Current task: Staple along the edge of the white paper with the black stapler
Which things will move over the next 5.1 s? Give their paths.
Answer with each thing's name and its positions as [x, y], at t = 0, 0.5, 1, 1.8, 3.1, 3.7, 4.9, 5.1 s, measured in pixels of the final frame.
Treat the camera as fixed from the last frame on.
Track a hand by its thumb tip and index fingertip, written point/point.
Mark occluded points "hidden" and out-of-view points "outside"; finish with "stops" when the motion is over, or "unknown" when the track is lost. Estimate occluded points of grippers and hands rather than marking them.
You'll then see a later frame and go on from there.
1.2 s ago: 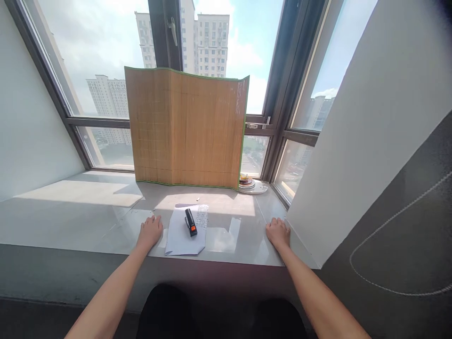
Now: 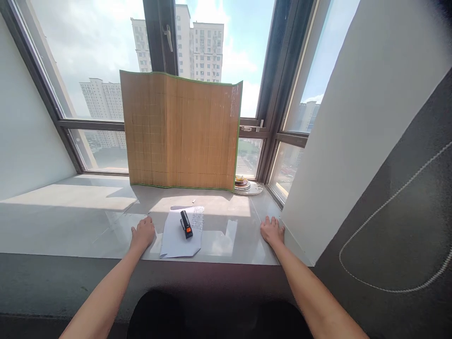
black stapler: [186, 224] [186, 224] [186, 224] [186, 224] [209, 227] [221, 226] [221, 223] [224, 216]
white paper sheets: [182, 233] [182, 233] [182, 233] [182, 233] [206, 236] [219, 237] stops
left hand: [151, 224]/[152, 222] [151, 223]/[151, 225] [151, 223]/[151, 225] [155, 225]/[152, 231] [205, 227]/[206, 218] [204, 229]/[206, 222] stops
right hand: [264, 222]/[268, 217] [264, 222]/[268, 217] [264, 222]/[267, 217] [264, 223]/[267, 218] [265, 223]/[268, 218] [266, 223]/[267, 219] [225, 226]/[225, 223] [228, 219]/[228, 214]

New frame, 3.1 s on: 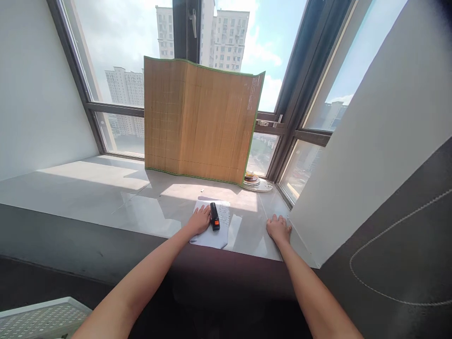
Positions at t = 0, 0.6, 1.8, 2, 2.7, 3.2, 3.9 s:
black stapler: [215, 217] [227, 217] [227, 214] [230, 207] [227, 212] [227, 211] [223, 210]
white paper sheets: [211, 224] [224, 226] stops
left hand: [211, 215]/[212, 208] [210, 217]/[212, 212] [210, 219]/[212, 212] [211, 219]/[211, 213] [211, 220]/[212, 213] [212, 220]/[211, 208] [188, 200]/[195, 197]
right hand: [271, 220]/[275, 216] [272, 221]/[274, 217] [231, 217]/[231, 214] [235, 211]/[235, 206] [240, 209]/[238, 211] [238, 208]/[237, 210] [221, 213]/[222, 209]

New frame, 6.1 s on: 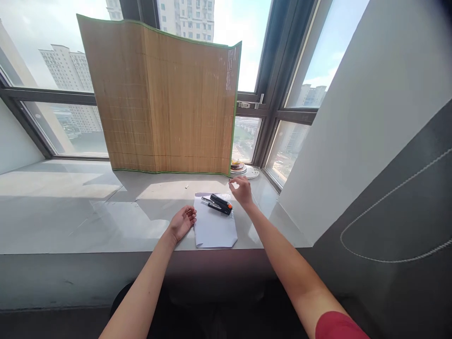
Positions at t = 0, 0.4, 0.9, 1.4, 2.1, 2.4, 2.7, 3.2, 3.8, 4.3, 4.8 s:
black stapler: [220, 204] [220, 204] [220, 204] [220, 204] [219, 202] [218, 205] [217, 207] [217, 208] [223, 204] [217, 212] [252, 212]
small strip of staples: [230, 180] [247, 189] stops
small strip of staples: [186, 187] [186, 187] [186, 187] [190, 191] [195, 197] [197, 200] hidden hidden hidden hidden hidden
left hand: [189, 207]/[192, 209] [194, 209]/[193, 210] [190, 197]/[188, 196] [191, 194]/[190, 194] [190, 204]/[193, 204] [196, 201]/[198, 200] [199, 205]/[202, 206] [201, 206]/[203, 207] [207, 208]/[207, 208] [210, 219]/[204, 204] [214, 219]/[215, 215]
right hand: [231, 185]/[229, 186] [249, 191]/[250, 191] [251, 203]/[250, 204] [252, 204]/[251, 204] [218, 204]/[221, 200] [220, 209]/[218, 204] [219, 211]/[218, 205] [218, 211]/[217, 205] [224, 204]/[224, 198] [219, 212]/[217, 204] [252, 213]/[252, 206]

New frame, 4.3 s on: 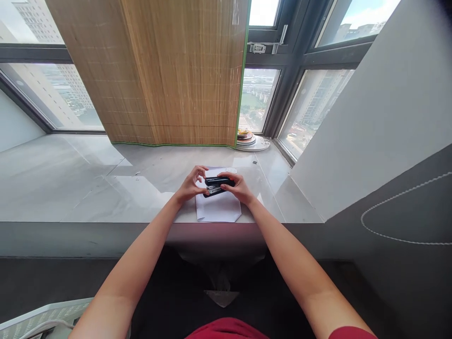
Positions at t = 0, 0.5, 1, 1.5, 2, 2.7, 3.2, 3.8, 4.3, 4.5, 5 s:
black stapler: [218, 186] [258, 186] [254, 191] [252, 189] [251, 191] [260, 183] [219, 180] [261, 182] [263, 187] [264, 187] [224, 182]
white paper sheets: [218, 200] [218, 200] [220, 194] [217, 193] [217, 193] [217, 193] [217, 193] [257, 195] [259, 198] [261, 198] [221, 194]
left hand: [211, 193]/[205, 177] [215, 192]/[217, 188] [227, 204]/[233, 196] [234, 211]/[241, 200] [234, 211]/[244, 199] [232, 204]/[241, 191] [198, 173]/[200, 179] [190, 175]/[194, 176] [134, 187]/[129, 182] stops
right hand: [220, 185]/[218, 177] [258, 186]/[259, 179] [253, 193]/[248, 184] [253, 190]/[244, 182] [255, 191]/[241, 185] [262, 187]/[262, 175] [221, 185]/[219, 177] [260, 184]/[265, 179] [256, 170]/[255, 165] [251, 172]/[252, 166] [214, 169]/[218, 162]

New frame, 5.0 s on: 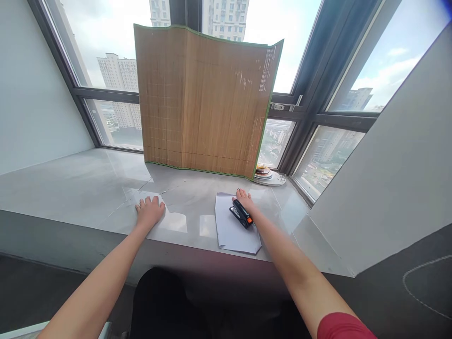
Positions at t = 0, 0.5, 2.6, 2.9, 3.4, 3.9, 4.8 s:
black stapler: [242, 213] [194, 209] [191, 209] [191, 209] [231, 213] [241, 212] [244, 211]
white paper sheets: [237, 225] [187, 222] [183, 220] [183, 220] [225, 224] [236, 222] [238, 225]
left hand: [161, 203]/[157, 200] [161, 203]/[157, 200] [162, 202]/[161, 197] [184, 215]/[187, 211] [225, 221]/[227, 217] [236, 218]/[233, 212] [235, 221]/[233, 207]
right hand: [234, 198]/[237, 192] [190, 195]/[197, 187] [286, 215]/[286, 218] [285, 215]/[286, 217] [285, 215]/[286, 218] [279, 211]/[279, 220] [252, 215]/[249, 207]

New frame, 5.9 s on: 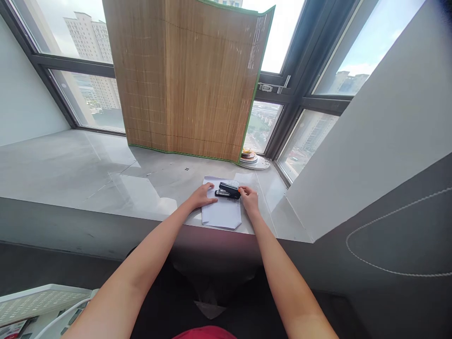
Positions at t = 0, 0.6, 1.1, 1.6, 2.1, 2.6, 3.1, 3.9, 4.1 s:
black stapler: [228, 191] [227, 190] [222, 187] [199, 186] [229, 189] stops
small strip of staples: hidden hidden hidden hidden [188, 183] [192, 183] [232, 175] [259, 183] [259, 183]
left hand: [217, 200]/[215, 188] [217, 199]/[215, 188] [183, 176]/[195, 175] [182, 177]/[193, 174] [179, 170]/[197, 171] [181, 171]/[198, 177] [182, 170]/[202, 171] [188, 172]/[200, 174] [203, 177]/[204, 180]
right hand: [240, 188]/[238, 189] [240, 187]/[238, 189] [223, 190]/[223, 185] [205, 189]/[197, 187] [228, 191]/[232, 187] [193, 184]/[189, 182] [232, 175]/[233, 172] [263, 190]/[263, 189] [259, 193]/[258, 193]

